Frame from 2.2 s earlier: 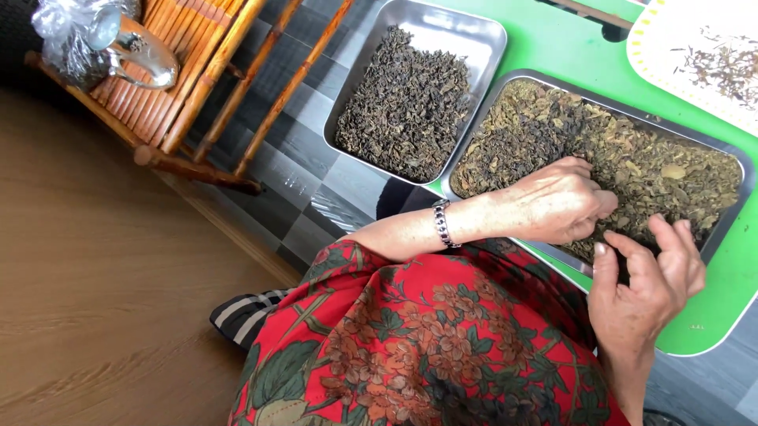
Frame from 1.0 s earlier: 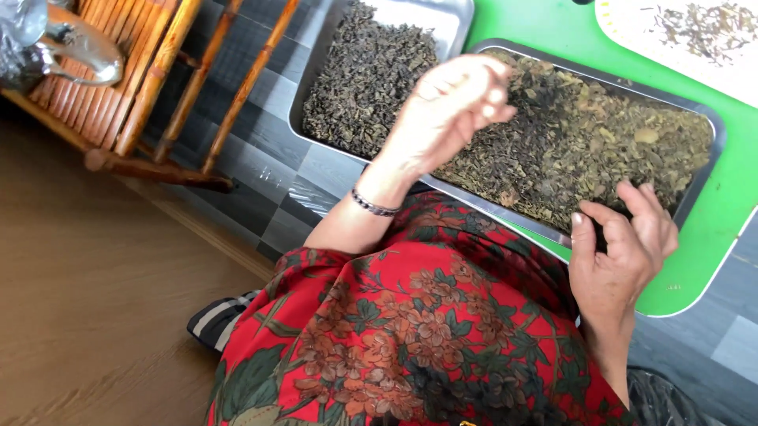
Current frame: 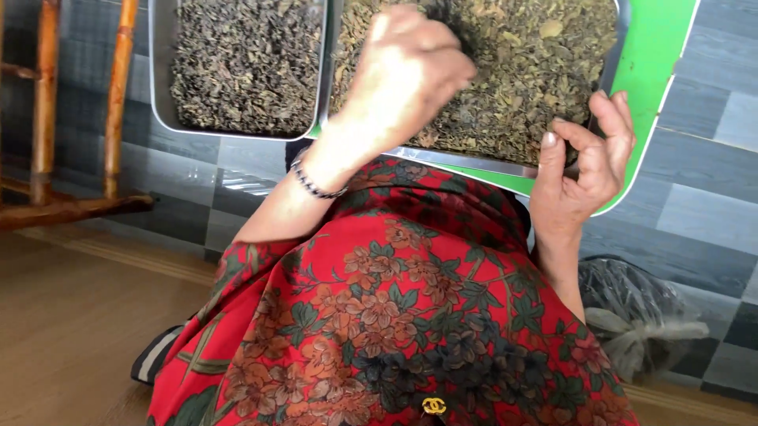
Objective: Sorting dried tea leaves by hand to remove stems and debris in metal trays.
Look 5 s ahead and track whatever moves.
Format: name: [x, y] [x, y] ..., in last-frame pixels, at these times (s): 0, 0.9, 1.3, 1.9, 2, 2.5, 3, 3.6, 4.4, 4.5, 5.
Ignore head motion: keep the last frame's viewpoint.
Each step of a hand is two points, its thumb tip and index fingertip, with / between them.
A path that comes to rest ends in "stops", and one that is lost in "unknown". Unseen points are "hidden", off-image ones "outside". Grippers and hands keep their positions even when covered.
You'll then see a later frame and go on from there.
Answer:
dried tea leaf with stem: hidden hidden hidden hidden hidden [487, 87] [462, 34] [443, 31] [454, 58] [458, 61] [472, 74]
left hand: [467, 69]/[464, 76] [476, 91]/[478, 91] [472, 92]/[476, 90] [470, 94]/[468, 92] [473, 97]/[469, 98] [480, 99]/[482, 90] [438, 44]/[453, 13] [403, 38]/[425, 3] [421, 67]/[445, 37] [426, 71]/[448, 41] [457, 84]/[471, 58]
right hand: [555, 131]/[554, 125] [533, 135]/[538, 129] [532, 132]/[538, 128] [531, 131]/[537, 126] [531, 130]/[537, 126] [531, 129]/[538, 127] [538, 129]/[539, 127] [541, 128]/[543, 126] [459, 87]/[476, 59] [449, 87]/[465, 62] [472, 71]/[479, 70]

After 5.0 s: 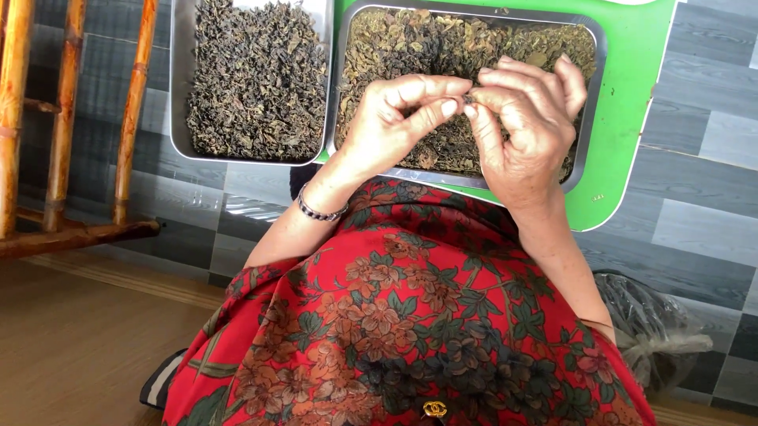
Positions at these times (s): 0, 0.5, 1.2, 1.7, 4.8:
dried tea leaf with stem: [467, 99] [470, 105] [465, 108] [462, 118] hidden
left hand: [454, 109]/[465, 86] [459, 111]/[471, 99] [452, 113]/[465, 113] [456, 116]/[466, 112] [117, 92]/[110, 97]
right hand: [467, 97]/[473, 96] [480, 104]/[478, 109] [479, 109]/[472, 115] [475, 124]/[467, 128] [631, 86]/[627, 81]

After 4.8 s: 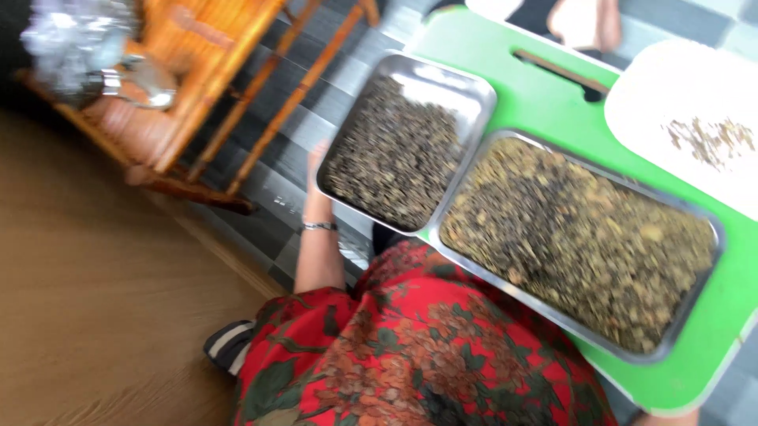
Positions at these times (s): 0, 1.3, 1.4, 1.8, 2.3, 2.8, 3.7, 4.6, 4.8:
left hand: [294, 113]/[287, 114] [574, 235]/[578, 243] [594, 251]/[595, 261] [615, 261]/[630, 255] [603, 267]/[597, 267] [589, 288]/[590, 298] [629, 262]/[648, 256] [394, 133]/[396, 136] [391, 139]/[396, 138]
right hand: [752, 279]/[749, 272] [693, 316]/[713, 302] [694, 317]/[714, 301] [694, 317]/[710, 303] [688, 317]/[703, 299] [688, 317]/[698, 299] [687, 316]/[691, 299] [658, 310]/[623, 283] [675, 305]/[641, 295]

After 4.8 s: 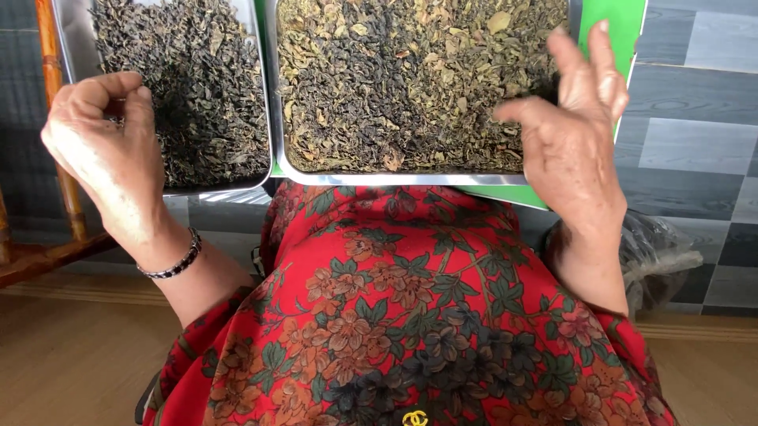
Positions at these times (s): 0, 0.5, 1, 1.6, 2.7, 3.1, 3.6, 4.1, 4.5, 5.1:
small dark tea leaf: hidden hidden hidden hidden [471, 113] [469, 101] [277, 66] hidden hidden hidden
left hand: [139, 85]/[139, 81] [161, 76]/[142, 61] [197, 80]/[188, 66] [346, 103]/[344, 90] [464, 105]/[457, 113] [464, 96]/[475, 99] [261, 66]/[268, 61] [360, 88]/[366, 88] [447, 114]/[446, 117] [456, 123]/[451, 118]
right hand: [533, 108]/[499, 116] [508, 108]/[496, 105] [480, 117]/[469, 120] [486, 104]/[484, 104] [525, 118]/[523, 107] [527, 116]/[523, 107] [526, 115]/[527, 104] [530, 117]/[532, 106] stops

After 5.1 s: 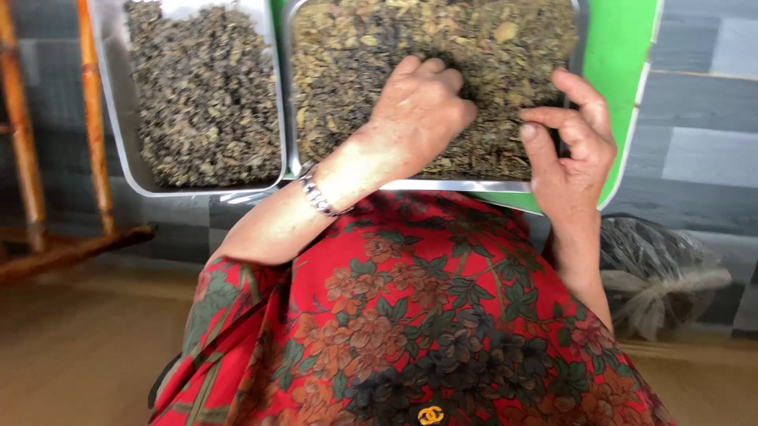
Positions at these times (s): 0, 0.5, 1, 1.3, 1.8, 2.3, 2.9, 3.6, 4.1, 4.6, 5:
curled dried tea leaf: hidden hidden hidden hidden hidden hidden hidden hidden [468, 110] [415, 90] [215, 92]
left hand: [457, 128]/[452, 123] [456, 122]/[457, 125] [421, 134]/[426, 131] [445, 122]/[455, 101] [434, 106]/[444, 75] [425, 97]/[443, 72] [455, 92]/[467, 91] [450, 120]/[453, 114] [469, 112]/[450, 116] [410, 87]/[410, 97] [202, 81]/[197, 89]
right hand: [529, 121]/[529, 110] [515, 129]/[515, 117] [511, 129]/[511, 118] [513, 128]/[512, 117] [520, 125]/[516, 117] [521, 126]/[522, 115] [524, 122]/[523, 114] [524, 124]/[523, 116] [524, 124]/[523, 116] [522, 121]/[524, 112] [504, 121]/[506, 121]

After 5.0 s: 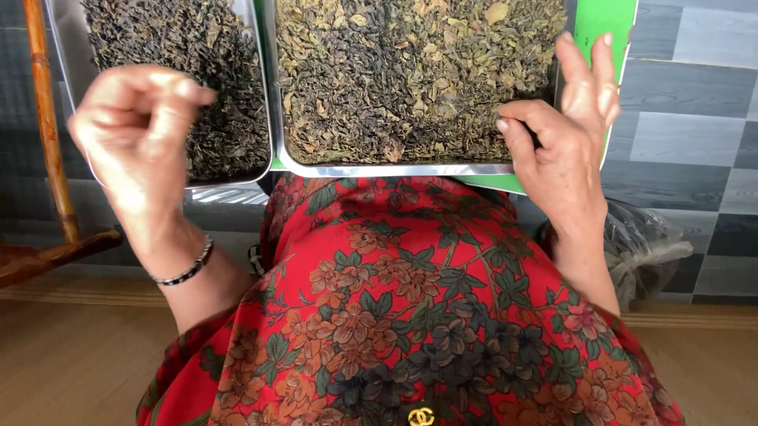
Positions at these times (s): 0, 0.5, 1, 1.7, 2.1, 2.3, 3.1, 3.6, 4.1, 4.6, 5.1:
curled dried tea leaf: [204, 88] [136, 88] hidden hidden hidden hidden hidden hidden hidden hidden hidden
left hand: [188, 75]/[184, 84] [142, 92]/[128, 87] [432, 112]/[437, 96] [454, 112]/[447, 107] [459, 106]/[464, 94] [465, 132]/[464, 111] [446, 74]/[441, 80] [471, 88]/[472, 99] [470, 108]/[466, 114] [476, 107]/[475, 117] [474, 119]/[474, 116]
right hand: [503, 114]/[504, 113] [469, 106]/[473, 96] [472, 118]/[486, 120] [484, 124]/[505, 128] [501, 120]/[506, 119] [517, 122]/[519, 117] [516, 125]/[523, 115] [518, 125]/[521, 117] [511, 131]/[525, 125] [475, 132]/[491, 113] [477, 131]/[482, 104]

